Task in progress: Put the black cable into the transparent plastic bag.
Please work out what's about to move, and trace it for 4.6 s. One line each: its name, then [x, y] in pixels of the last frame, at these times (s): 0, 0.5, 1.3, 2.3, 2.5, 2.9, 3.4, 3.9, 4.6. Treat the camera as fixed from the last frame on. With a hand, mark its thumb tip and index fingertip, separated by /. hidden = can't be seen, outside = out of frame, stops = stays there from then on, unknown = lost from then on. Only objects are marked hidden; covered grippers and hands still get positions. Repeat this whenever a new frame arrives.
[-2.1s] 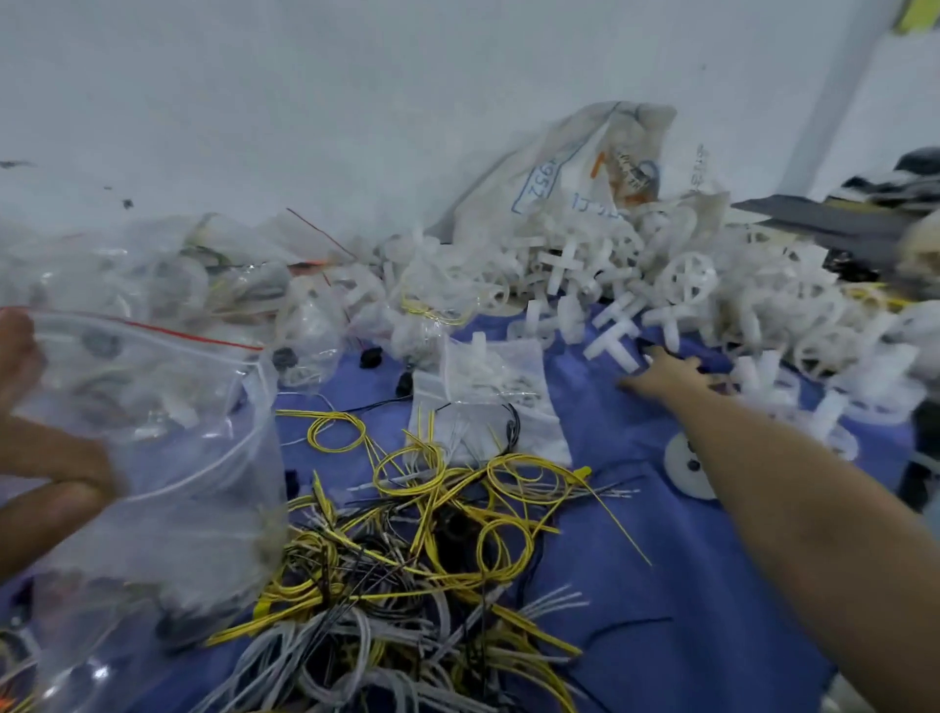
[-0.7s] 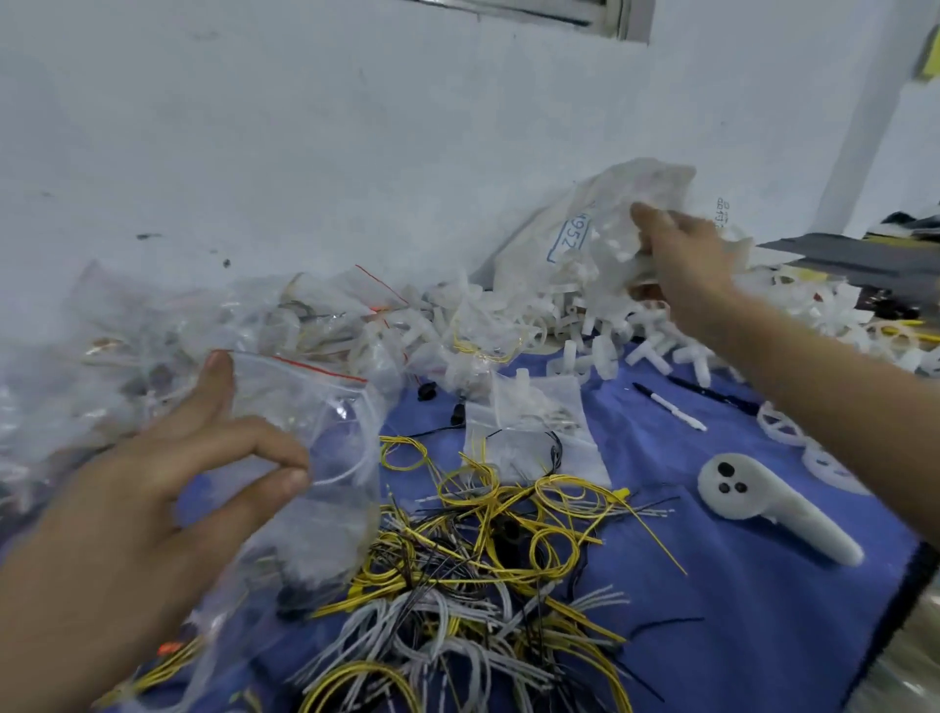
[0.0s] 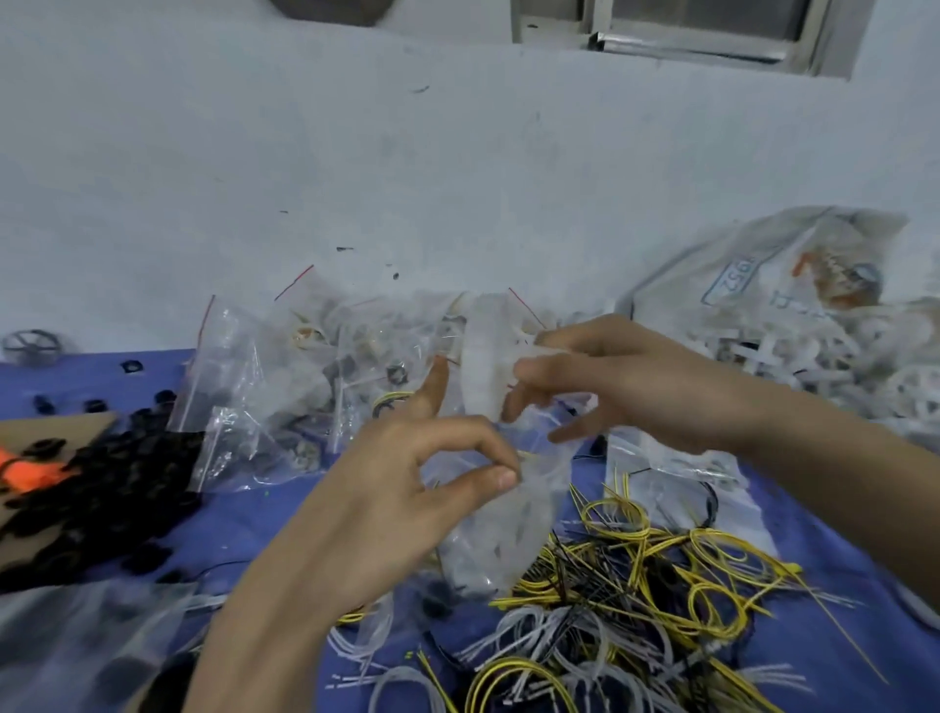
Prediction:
clear zip bag with red seal: [492, 515] [491, 508] [461, 515] [477, 535] [482, 538] [470, 520] [464, 535] [463, 545] [447, 527]
white plastic wheel and T-piece set: [492, 360] [505, 521] [478, 533] [490, 541] [494, 543] [483, 531] [475, 541] stops
left hand: [532, 472]/[538, 466] [533, 477]/[533, 471] [408, 454]/[419, 411] [459, 448]/[466, 448] [469, 445]/[456, 464] [449, 425]/[434, 447] [477, 441]/[471, 453] [486, 449]/[479, 467] [459, 447]/[452, 463]
right hand: [510, 367]/[515, 411] [511, 431]/[576, 437] [562, 410]/[555, 401] [455, 445]/[456, 445] [454, 447]/[458, 448] [471, 441]/[475, 440] [470, 449]/[471, 448] [490, 457]/[496, 456] [520, 448]/[575, 460]

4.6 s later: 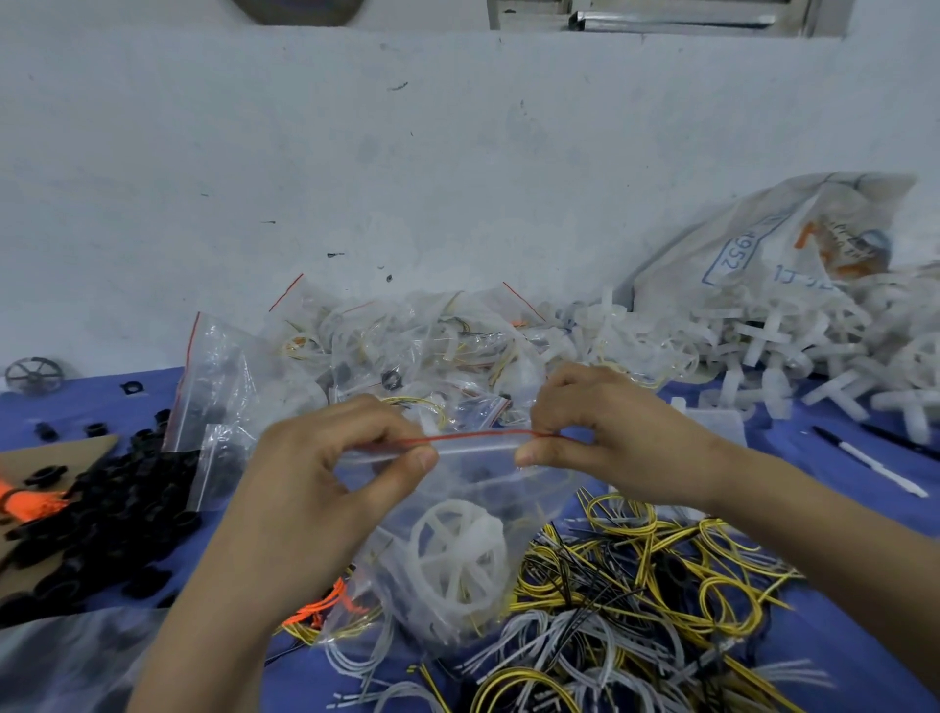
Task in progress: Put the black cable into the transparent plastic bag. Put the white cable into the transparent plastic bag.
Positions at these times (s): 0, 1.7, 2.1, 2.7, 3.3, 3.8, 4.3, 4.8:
clear zip bag with red seal: [448, 532] [374, 306] stops
clear zip bag with red seal: hidden hidden hidden hidden [300, 499] [527, 446] [447, 452] [456, 499]

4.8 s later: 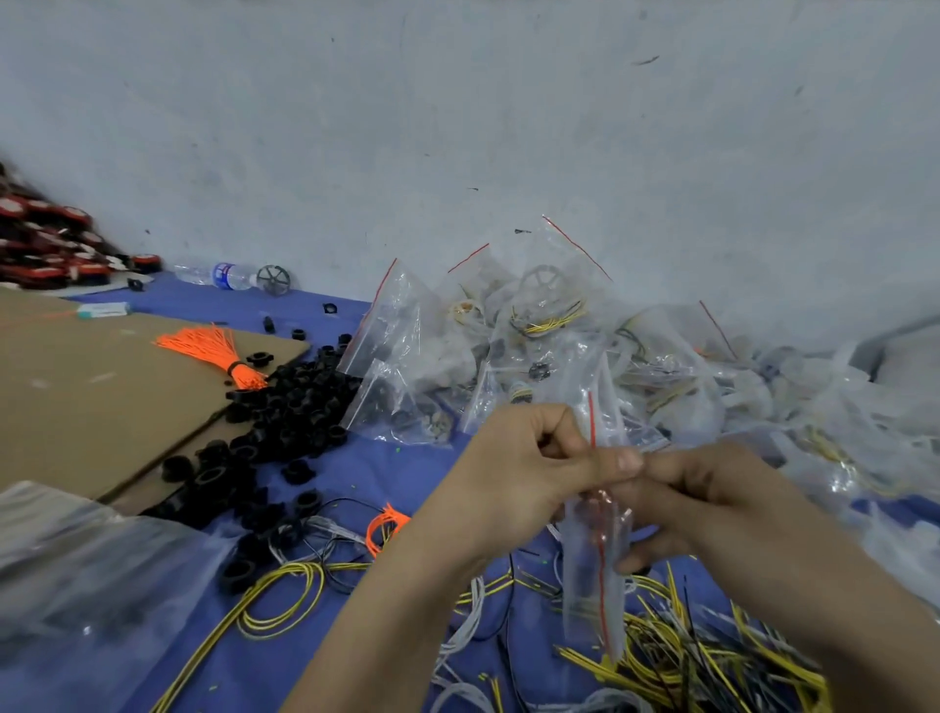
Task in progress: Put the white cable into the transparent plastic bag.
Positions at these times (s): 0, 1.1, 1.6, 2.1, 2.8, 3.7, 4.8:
clear zip bag with red seal: [595, 537] [589, 558] [577, 558] [576, 566] [580, 581] [600, 516] [578, 515]
black plastic ring: hidden hidden hidden hidden [592, 433] [588, 589] [566, 601]
small clear bag of metal hardware: [397, 407] [397, 407] [397, 407] [397, 407] [397, 407] [415, 411] [472, 424]
left hand: [632, 457]/[574, 469] [373, 496]/[380, 496] [387, 466]/[381, 460] [371, 481]/[362, 451] [589, 420]/[589, 456] [430, 417]/[419, 374] [481, 343]/[477, 388]
right hand: [600, 476]/[579, 512] [568, 526]/[573, 473] [537, 522]/[555, 482] [530, 518]/[552, 494] [530, 508]/[557, 474] [642, 472]/[615, 400] [608, 481]/[599, 396]

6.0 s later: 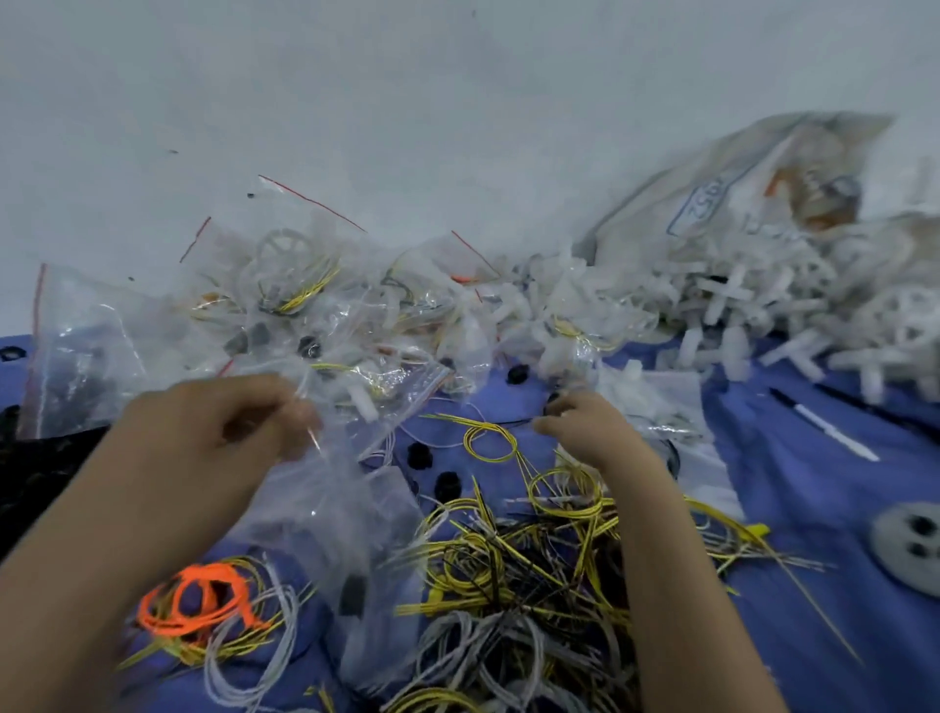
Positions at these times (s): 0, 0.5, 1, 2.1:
clear zip bag with red seal: [331, 522] [368, 511] [370, 485] [349, 525]
black plastic ring: [350, 594] [374, 575] [376, 562] [281, 610]
small clear bag of metal hardware: [294, 507] [349, 504] [353, 508] [334, 578]
left hand: [308, 396]/[324, 415] [321, 362]/[341, 369] [345, 383]/[360, 393] [309, 388]/[346, 423]

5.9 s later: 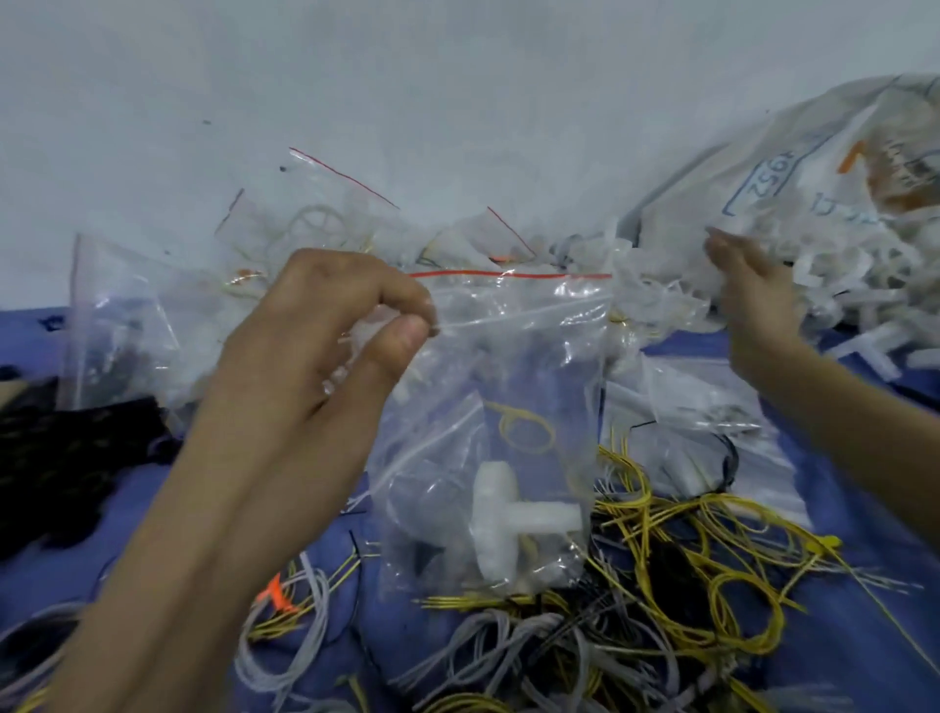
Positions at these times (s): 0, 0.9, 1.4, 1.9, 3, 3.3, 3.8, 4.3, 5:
clear zip bag with red seal: [492, 434] [397, 458] [335, 473] [310, 445] [303, 455] [296, 461] [290, 460] [312, 466] [341, 544]
small clear bag of metal hardware: [429, 485] [316, 588] [244, 594] [233, 567] [225, 576] [224, 575] [221, 577] [236, 585] [246, 655]
white plastic T-piece: [507, 519] [408, 590] [312, 599] [297, 566] [288, 572] [286, 578] [281, 576] [296, 587] [314, 679]
white plastic spoked wheel: hidden [462, 521] [367, 522] [339, 488] [331, 497] [331, 499] [321, 498] [343, 505] [381, 604]
bundle of white, yellow and black cables: hidden hidden [524, 633] [551, 505] [509, 556] [507, 499] [649, 300] [607, 602] [664, 317]
left hand: [438, 317]/[462, 319] [322, 263]/[347, 270] [239, 249]/[276, 252] [170, 245]/[213, 242] [186, 259]/[221, 261] [173, 259]/[201, 257] [149, 249]/[191, 249] [185, 251]/[225, 248] [327, 322]/[353, 330]
right hand: [709, 238]/[698, 231] [583, 433]/[623, 493] [532, 607]/[530, 598] [528, 471]/[538, 484] [518, 523]/[518, 518] [507, 485]/[514, 475] [637, 294]/[616, 290] [638, 578]/[668, 605] [666, 330]/[665, 335]

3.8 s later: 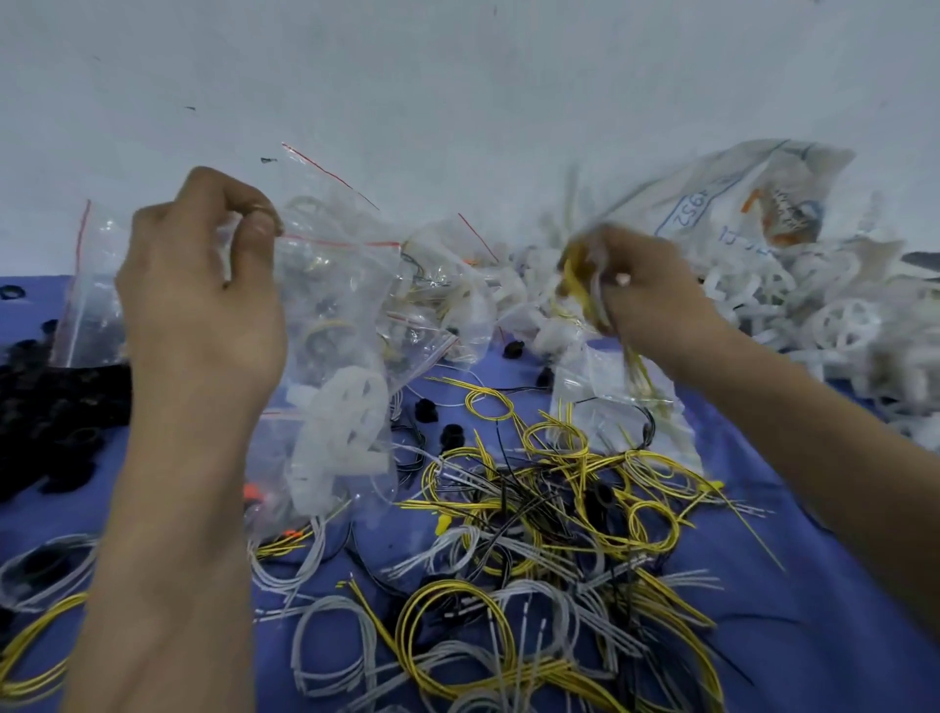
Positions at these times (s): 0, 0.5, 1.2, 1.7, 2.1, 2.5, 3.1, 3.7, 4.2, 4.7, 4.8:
clear zip bag with red seal: [331, 382] [349, 386] [386, 423] [417, 440] [519, 355] [415, 434] [447, 420] [442, 422] [452, 445] stops
small clear bag of metal hardware: [279, 463] [292, 467] [324, 489] hidden hidden hidden hidden hidden hidden hidden hidden
white plastic T-piece: [323, 466] [336, 472] [370, 505] [431, 517] [429, 512] [427, 507] [467, 504] [440, 520] [449, 515] stops
white plastic spoked wheel: [352, 412] [370, 416] [413, 462] [467, 467] [463, 467] [459, 466] [484, 456] [479, 466] [489, 465] stops
bundle of white, yellow and black cables: [590, 287] [553, 521] [601, 299] [416, 377] [422, 385] [432, 397] [439, 405] [439, 415] [461, 409] stops
left hand: [250, 214]/[269, 219] [274, 219]/[299, 219] [382, 273]/[400, 280] [430, 270]/[444, 279] [497, 291]/[504, 325] [418, 279]/[435, 285] [403, 334]/[367, 291] [320, 320]/[347, 214] [398, 319]/[435, 222] [400, 323]/[407, 295] [411, 325]/[405, 308]
right hand: [582, 282]/[568, 279] [576, 505]/[597, 516] [601, 309]/[601, 312] [435, 402]/[437, 412] [491, 347]/[519, 364] [490, 328]/[507, 351] [561, 305]/[551, 292] [563, 314]/[561, 309] [427, 329]/[422, 325] [407, 322]/[404, 321] [404, 324]/[404, 322]

